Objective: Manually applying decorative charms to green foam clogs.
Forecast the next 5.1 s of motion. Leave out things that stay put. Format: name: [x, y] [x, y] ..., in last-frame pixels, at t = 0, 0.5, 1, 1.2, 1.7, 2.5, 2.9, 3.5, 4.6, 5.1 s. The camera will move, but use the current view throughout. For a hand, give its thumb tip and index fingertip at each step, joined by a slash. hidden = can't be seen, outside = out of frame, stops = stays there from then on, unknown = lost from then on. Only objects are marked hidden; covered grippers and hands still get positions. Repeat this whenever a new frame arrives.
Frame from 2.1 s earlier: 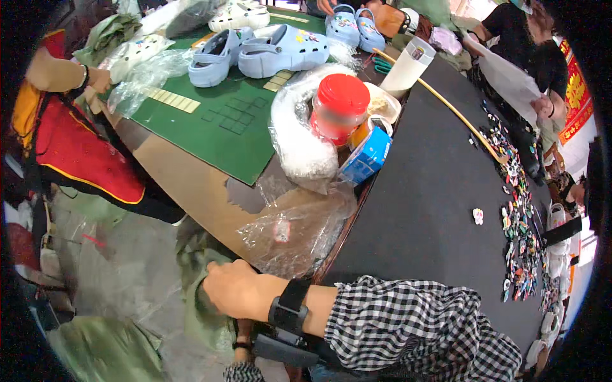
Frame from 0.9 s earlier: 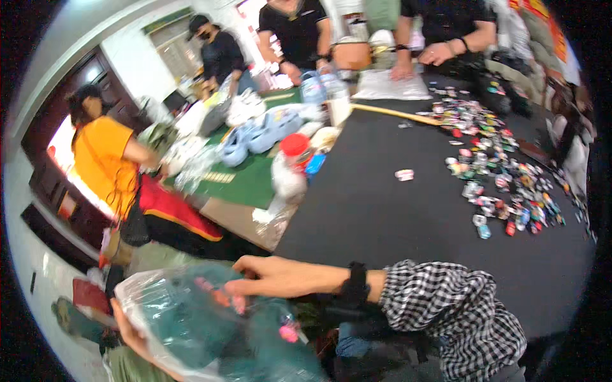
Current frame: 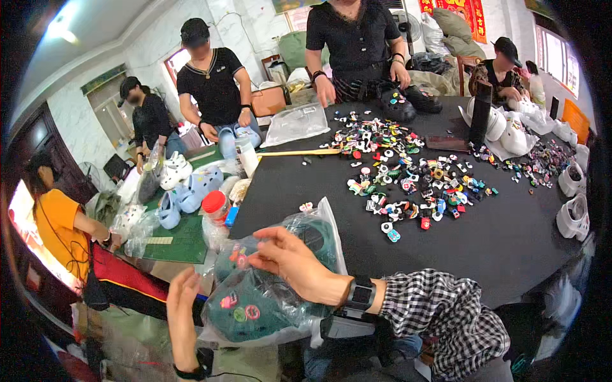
green foam clog with lollipop charm: [263, 310] [280, 310] [271, 293] [250, 271] [248, 267] [247, 265] [247, 265] [247, 265] [253, 264] [246, 268]
green foam clog with star and flower charms: [282, 250] [275, 255] [275, 241] [283, 234] [280, 229] [280, 231] [280, 231] [280, 231] [286, 236] [280, 233]
clear plastic slipper bag: [273, 282] [285, 282] [276, 268] [269, 260] [263, 255] [267, 257] stops
white and pink butterfly charm: [306, 207] [306, 207] [313, 192] [323, 196] stops
left hand: [191, 289]/[189, 270] [291, 350]/[248, 320] [254, 322]/[231, 289] [222, 296]/[213, 262] [229, 314]/[237, 312] [243, 346]/[250, 338] [236, 350]/[237, 342] [229, 349]/[228, 335] [242, 316]/[241, 313] [243, 314]/[236, 314]
right hand: [258, 244]/[257, 233] [305, 203]/[299, 196] [315, 198]/[316, 191] [322, 201]/[325, 192] [330, 211]/[335, 212] [262, 358]/[262, 350] [287, 317]/[289, 310] [353, 231]/[358, 224] [360, 226]/[360, 221] [326, 265]/[324, 256]

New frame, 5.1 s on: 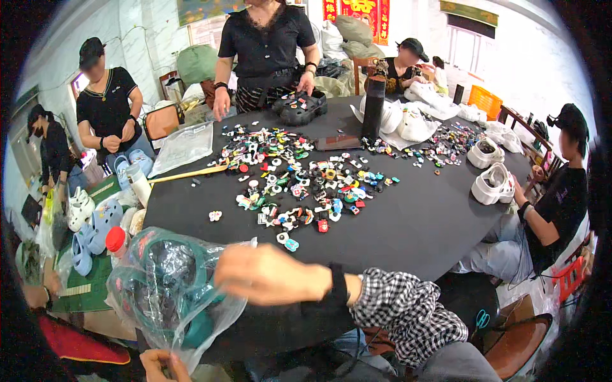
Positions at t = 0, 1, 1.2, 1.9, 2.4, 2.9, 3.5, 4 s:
green foam clog with lollipop charm: [158, 306] [169, 331] [170, 326] [209, 356] [242, 376] [225, 354] [232, 332] [258, 360]
green foam clog with star and flower charms: [182, 263] [182, 267] [186, 265] [213, 283] [227, 300] [222, 275] [232, 264] [247, 285]
clear plastic slipper bag: [177, 291] [179, 313] [180, 310] [206, 318] [216, 326] [193, 327] [203, 313] [199, 330]
round green charm: hidden [153, 338] [157, 332] [223, 363] outside [260, 365] [229, 341] [282, 377]
round red and white charm: hidden [164, 339] [170, 333] [238, 361] outside [278, 358] [247, 339] [297, 368]
American flag charm: hidden [145, 322] [150, 315] [212, 344] [256, 377] [249, 345] [219, 322] [271, 369]
left hand: [171, 353]/[165, 354] [286, 371]/[269, 353] [245, 367]/[233, 352] [141, 342]/[130, 327] [146, 330]/[156, 325] [95, 345]/[100, 329] [125, 346]/[125, 334] [121, 340]/[121, 323]
right hand: [229, 288]/[224, 280] [219, 309]/[202, 283] [220, 302]/[216, 272] [271, 316]/[252, 303] [302, 321]/[285, 307] [293, 300]/[286, 286] [288, 293]/[280, 278] [308, 292]/[290, 289]

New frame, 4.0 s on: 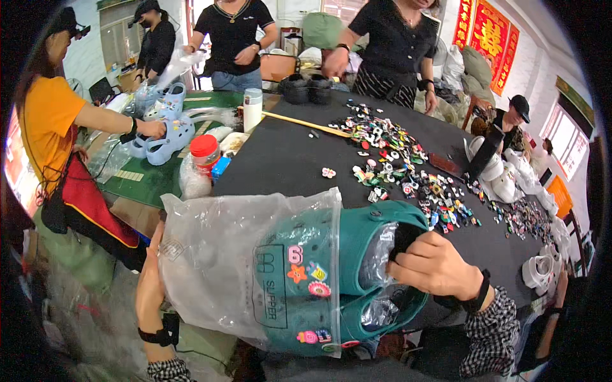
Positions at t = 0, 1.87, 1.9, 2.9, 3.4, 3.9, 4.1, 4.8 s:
green foam clog with lollipop charm: [339, 323] [359, 294] [359, 294] [339, 275] [289, 261] [274, 264] [265, 258] [264, 256]
green foam clog with star and flower charms: [344, 248] [372, 231] [373, 231] [367, 225] [341, 222] [348, 235] [347, 239] [355, 225]
clear plastic slipper bag: [251, 269] [144, 152] [146, 155] [190, 132] stops
round green charm: [330, 348] [353, 310] [354, 311] [309, 278] [257, 237] [254, 233] [253, 231] [249, 224]
round red and white charm: [350, 344] [373, 310] [373, 312] [328, 288] [264, 253] [247, 239] [241, 234] [241, 237]
American flag charm: [324, 336] [353, 289] [354, 290] [317, 255] [269, 224] stops
left hand: [160, 243]/[167, 226] [138, 134]/[151, 124] [139, 133]/[151, 125] [234, 220]/[247, 199] [304, 295]/[253, 238] [249, 269]/[277, 233] [237, 264]/[264, 236] [232, 295]/[244, 262]
right hand: [399, 277]/[390, 267] [415, 273]/[423, 250] [414, 273]/[423, 251] [391, 271]/[405, 257] [345, 282]/[359, 260] [372, 297]/[374, 260] [362, 306]/[360, 272] [315, 331]/[322, 314]

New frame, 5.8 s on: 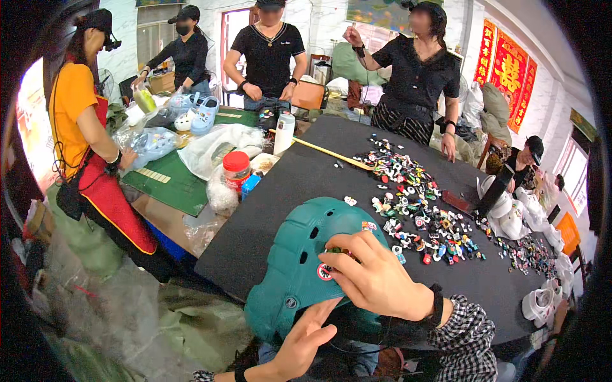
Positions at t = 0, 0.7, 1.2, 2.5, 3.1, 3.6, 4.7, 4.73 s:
green foam clog with lollipop charm: [296, 267] [312, 265] [303, 263] [311, 251] [306, 264] [305, 261] [291, 272] [291, 272]
American flag charm: hidden hidden hidden hidden [318, 254] [321, 246] [310, 237] [309, 237]
left hand: [336, 328]/[339, 295] [304, 309]/[334, 289] [294, 296]/[328, 277] [284, 279]/[312, 263] [259, 291]/[298, 277] [276, 290]/[299, 271] [246, 298]/[250, 276] [253, 298]/[259, 281]
right hand: [339, 275]/[330, 258] [305, 267]/[316, 256] [313, 256]/[318, 246] [293, 273]/[311, 265] [370, 214]/[382, 213] [417, 212]/[420, 213] [337, 282]/[319, 270] [337, 282]/[319, 270]

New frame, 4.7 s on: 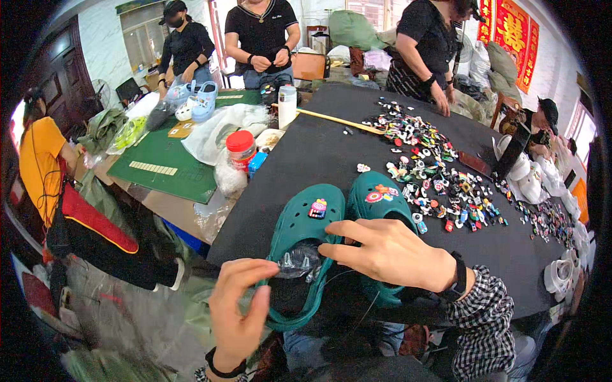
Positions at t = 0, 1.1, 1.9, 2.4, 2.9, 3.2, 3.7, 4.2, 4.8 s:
green foam clog with lollipop charm: [300, 253] [304, 249] [317, 251] [318, 238] [320, 240] [317, 254] [310, 254] [317, 251] [316, 244]
American flag charm: [317, 213] [323, 221] [341, 242] [350, 235] [348, 239] [342, 249] hidden hidden hidden
left hand: [260, 286]/[264, 267] [304, 311]/[305, 286] [307, 316]/[323, 277] [309, 312]/[324, 271] [329, 313]/[326, 298] [330, 320]/[321, 309] [317, 313]/[328, 283] [287, 307]/[319, 284] [281, 292]/[312, 261]
right hand: [351, 260]/[330, 248] [346, 281]/[340, 269] [357, 307]/[352, 290] [357, 298]/[357, 288] [358, 302]/[357, 290] [354, 309]/[353, 299] [356, 255]/[339, 237] [341, 263]/[340, 252] [332, 272]/[340, 260]

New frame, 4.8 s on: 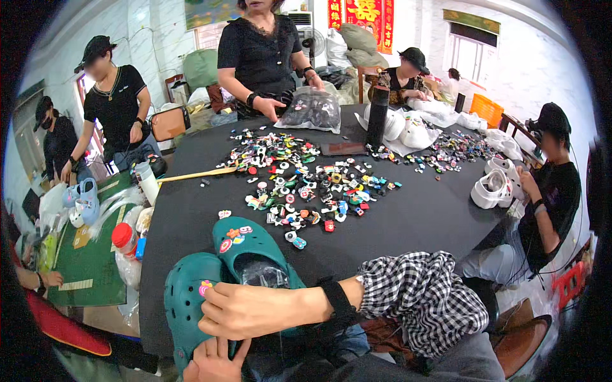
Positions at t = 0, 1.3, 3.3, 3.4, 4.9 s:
green foam clog with lollipop charm: [196, 310] [183, 307] [176, 279] [176, 279] [176, 271]
left hand: [187, 361]/[206, 324] [161, 364]/[176, 343] [151, 332]/[160, 311] [151, 331]/[160, 310] [163, 325]/[168, 308]
right hand: [222, 327]/[221, 316] [295, 198]/[298, 191] [313, 186]/[319, 183] [313, 185]/[320, 182] [306, 189]/[306, 184]

